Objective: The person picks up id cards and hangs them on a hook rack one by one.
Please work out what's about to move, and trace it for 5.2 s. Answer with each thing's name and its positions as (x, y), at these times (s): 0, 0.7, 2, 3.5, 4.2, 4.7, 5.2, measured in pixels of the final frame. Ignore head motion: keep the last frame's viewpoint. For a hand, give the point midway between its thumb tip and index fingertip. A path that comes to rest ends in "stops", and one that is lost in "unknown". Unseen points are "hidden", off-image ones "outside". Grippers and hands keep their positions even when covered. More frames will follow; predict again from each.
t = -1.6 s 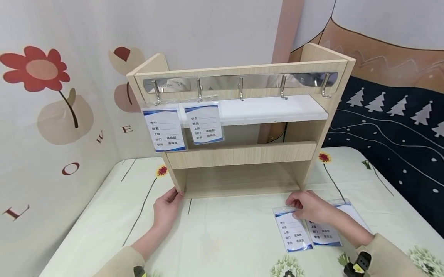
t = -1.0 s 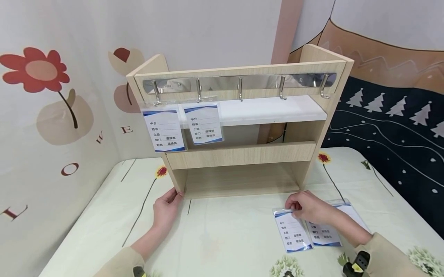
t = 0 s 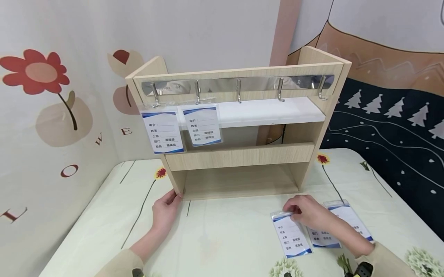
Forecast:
blue and white ID card: (291, 235) (284, 229) (276, 210) (260, 167) (248, 151) (240, 139) (236, 128)
right hand: (281, 216) (278, 209) (277, 192) (263, 154) (252, 135) (245, 121) (244, 109)

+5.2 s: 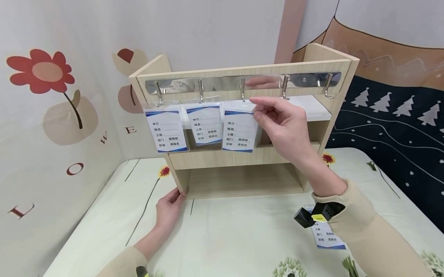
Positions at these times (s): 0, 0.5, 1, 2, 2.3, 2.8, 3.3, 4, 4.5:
right hand: (248, 108) (248, 102) (247, 104) (246, 101) (246, 101) (246, 99) (250, 104) (273, 135) (287, 178)

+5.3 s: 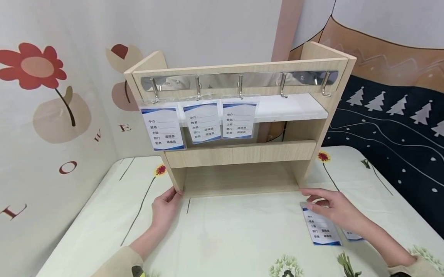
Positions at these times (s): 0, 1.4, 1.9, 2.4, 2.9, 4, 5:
right hand: (298, 198) (313, 202) (315, 206) (314, 207) (314, 209) (311, 208) (308, 200)

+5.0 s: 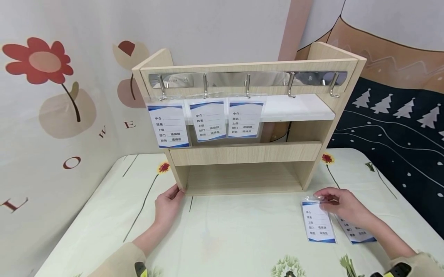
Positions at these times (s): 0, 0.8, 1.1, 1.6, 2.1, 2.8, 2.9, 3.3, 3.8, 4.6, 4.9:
blue and white ID card: (318, 221) (310, 214) (306, 211) (302, 202) (302, 182) (300, 161) (299, 160) (299, 152) (292, 136) (290, 125) (290, 127)
right hand: (312, 201) (307, 194) (305, 192) (301, 183) (303, 163) (306, 143) (306, 143) (307, 133) (301, 114) (298, 95) (298, 94)

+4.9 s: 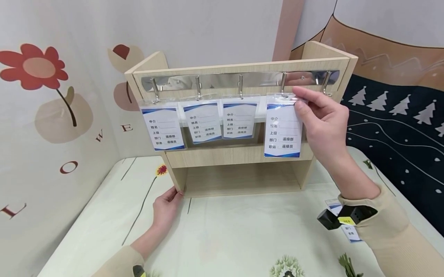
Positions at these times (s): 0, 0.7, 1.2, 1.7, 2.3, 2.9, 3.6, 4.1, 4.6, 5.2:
blue and white ID card: (284, 127) (284, 127) (280, 125) (281, 120) stops
right hand: (290, 94) (288, 95) (285, 96) (283, 94) (284, 97) (298, 116) (315, 138) (328, 154) (332, 177) (336, 197)

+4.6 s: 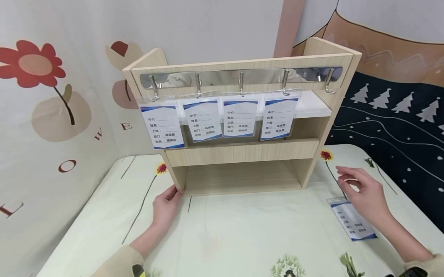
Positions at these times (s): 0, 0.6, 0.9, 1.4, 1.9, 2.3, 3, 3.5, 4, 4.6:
right hand: (333, 176) (338, 196) (341, 198) (340, 199) (341, 198) (341, 199) (340, 198) (341, 199) stops

